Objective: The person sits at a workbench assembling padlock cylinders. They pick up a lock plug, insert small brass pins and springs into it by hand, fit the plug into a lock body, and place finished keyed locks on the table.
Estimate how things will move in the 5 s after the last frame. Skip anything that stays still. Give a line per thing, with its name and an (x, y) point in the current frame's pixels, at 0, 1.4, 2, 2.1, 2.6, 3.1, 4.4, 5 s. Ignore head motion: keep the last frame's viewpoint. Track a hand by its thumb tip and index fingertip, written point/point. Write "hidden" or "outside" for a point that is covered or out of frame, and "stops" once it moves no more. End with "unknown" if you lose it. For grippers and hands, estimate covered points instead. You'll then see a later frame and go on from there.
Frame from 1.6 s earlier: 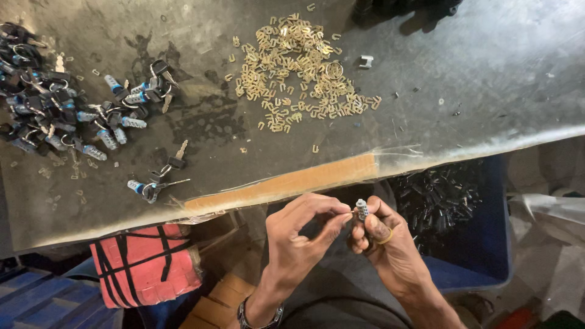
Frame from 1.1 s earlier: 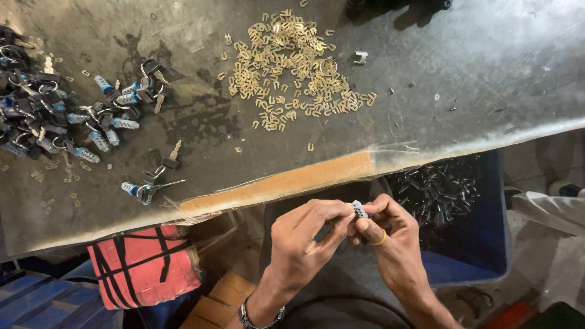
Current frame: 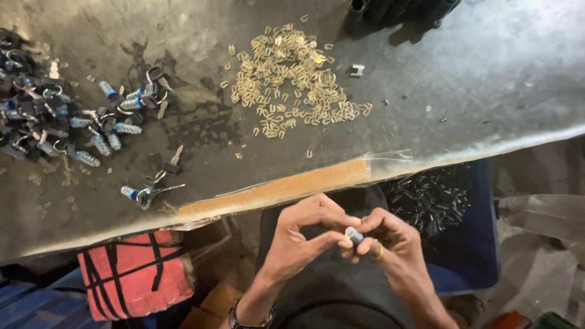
silver and blue lock plug with keys: (354, 236) (317, 240) (326, 213) (332, 228) (338, 251) (352, 241) hidden hidden
silver and blue lock plug with keys: hidden hidden hidden hidden hidden hidden (166, 176) (367, 211)
black tubular lock body: hidden (446, 4) (423, 184) (415, 210) (389, 245) (374, 245) hidden hidden
left hand: (345, 239)/(348, 219) (315, 240)/(319, 242) (305, 219)/(337, 205) (311, 229)/(343, 210) (312, 245)/(325, 273) (340, 248)/(339, 266) (183, 171)/(161, 159) (321, 252)/(306, 223)
right hand: (360, 241)/(360, 231) (430, 10)/(468, 11) (419, 197)/(431, 171) (432, 224)/(423, 198) (416, 234)/(399, 226) (393, 227)/(388, 226) (417, 201)/(418, 189) (362, 209)/(346, 222)

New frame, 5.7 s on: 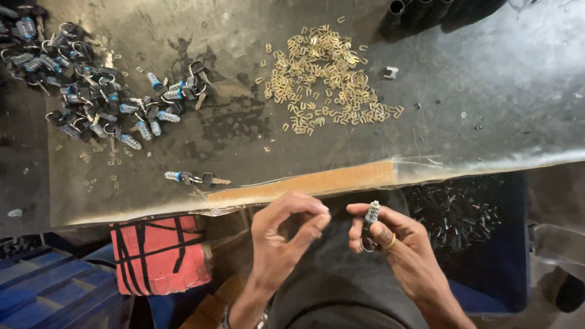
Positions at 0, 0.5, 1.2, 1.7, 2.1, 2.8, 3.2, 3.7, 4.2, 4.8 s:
silver and blue lock plug with keys: (372, 214) (365, 220) (361, 220) (361, 221) (365, 239) (313, 228) (326, 202) (336, 221) (371, 235) (379, 251)
black tubular lock body: hidden hidden hidden hidden hidden (398, 16) (455, 179) (400, 225) (394, 238) (399, 251)
small brass U-shaped clip: (328, 212) (355, 218) (350, 214) (353, 217) hidden hidden hidden hidden hidden hidden
left hand: (325, 219)/(322, 211) (343, 223)/(342, 213) (341, 221)/(339, 209) (350, 224)/(344, 215) (358, 243)/(358, 225) (314, 229)/(313, 226) (312, 211)/(332, 192) (317, 227)/(327, 256) (360, 238)/(361, 261) (369, 257)/(357, 256)
right hand: (373, 225)/(354, 210) (372, 235)/(363, 228) (366, 233)/(362, 226) (367, 234)/(363, 228) (363, 250)/(366, 242) (383, 24)/outside (469, 185)/(449, 159) (427, 224)/(411, 208) (411, 226)/(406, 220) (400, 227)/(404, 235)

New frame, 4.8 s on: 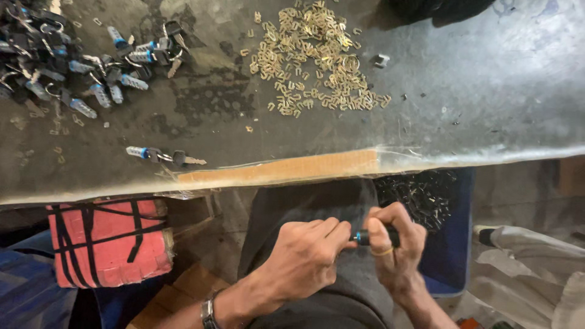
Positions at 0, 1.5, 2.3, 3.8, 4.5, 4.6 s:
silver and blue lock plug with keys: (138, 152) (345, 208) (350, 220) (362, 226) (338, 242) (327, 243)
small brass U-shaped clip: hidden (278, 105) (326, 234) (378, 228) hidden hidden
left hand: (348, 244)/(336, 242) (290, 154)/(275, 104) (319, 235)/(315, 232) (383, 242)/(374, 235) (336, 248)/(337, 236) (327, 249)/(328, 236)
right hand: (379, 215)/(382, 222) (341, 216)/(330, 218) (356, 221)/(339, 220) (370, 241)/(361, 227) (335, 251)/(342, 204) (351, 243)/(355, 202)

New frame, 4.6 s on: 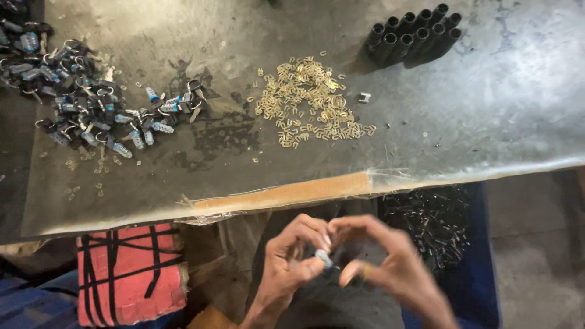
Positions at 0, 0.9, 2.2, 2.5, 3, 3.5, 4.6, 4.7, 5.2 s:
silver and blue lock plug with keys: (323, 259) (303, 237) (347, 251) (353, 259) hidden hidden hidden hidden hidden
silver and blue lock plug with keys: (169, 108) (169, 108) (169, 108) (169, 108) (169, 108) hidden (340, 254) (326, 260) (344, 237)
black tubular lock body: hidden (495, 95) (367, 254) (371, 261) (403, 263) hidden hidden hidden hidden
small brass U-shaped clip: hidden hidden hidden hidden hidden hidden (299, 208) (297, 216) (318, 235)
left hand: (321, 262)/(322, 251) (306, 242)/(312, 234) (336, 256)/(335, 274) (341, 269)/(328, 269) (335, 258)/(334, 243) (204, 112)/(201, 110) (298, 216)/(295, 204) (293, 223)/(289, 215) (311, 235)/(312, 228)
right hand: (347, 260)/(348, 220) (475, 97)/(499, 90) (383, 240)/(379, 240) (375, 240)/(377, 246) (408, 243)/(409, 247) (391, 232)/(387, 225) (342, 269)/(333, 249) (325, 276)/(326, 252) (339, 246)/(334, 237)

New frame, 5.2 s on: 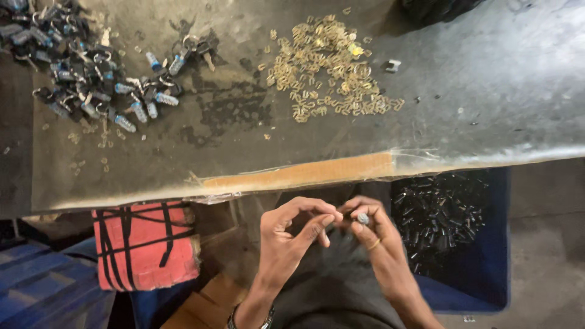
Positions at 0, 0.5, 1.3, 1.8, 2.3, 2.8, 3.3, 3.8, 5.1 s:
silver and blue lock plug with keys: (363, 219) (371, 211) (361, 213) (362, 220) (324, 222) (293, 203) (320, 219) (348, 229) hidden
black tubular lock body: hidden hidden hidden hidden hidden outside (449, 206) (389, 226) (394, 229)
small brass U-shaped clip: (336, 218) (353, 214) (356, 212) hidden hidden hidden hidden hidden hidden
left hand: (329, 217)/(331, 210) (342, 218)/(343, 211) (354, 216)/(351, 208) (349, 219)/(346, 199) (322, 227)/(325, 219) (284, 208)/(299, 203) (305, 221)/(336, 216) (335, 231)/(348, 252) (363, 255)/(363, 231)
right hand: (358, 229)/(352, 219) (372, 221)/(364, 212) (366, 225)/(366, 224) (361, 230)/(370, 227) (506, 18)/(515, 10) outside (474, 209)/(448, 192) (413, 216)/(403, 213) (410, 216)/(407, 224)

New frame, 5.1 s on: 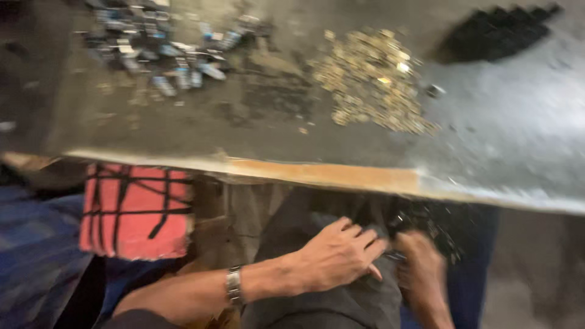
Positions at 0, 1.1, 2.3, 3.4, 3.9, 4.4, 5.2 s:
silver and blue lock plug with keys: (230, 40) (354, 217) (369, 225) (362, 236) (366, 251) (352, 254) (361, 265)
small brass U-shaped clip: hidden (349, 113) (322, 205) (352, 228) (356, 251) (349, 259) hidden
left hand: (371, 265)/(376, 241) (322, 140)/(349, 118) (322, 206)/(317, 202) (345, 227)/(343, 224) (349, 251)/(350, 245) (341, 259)/(340, 254) (362, 274)/(363, 263)
right hand: (414, 237)/(408, 245) (357, 226)/(344, 221) (380, 228)/(374, 232) (372, 247)/(370, 248) (379, 270)/(376, 266) (360, 271)/(363, 268) (369, 283)/(371, 266)

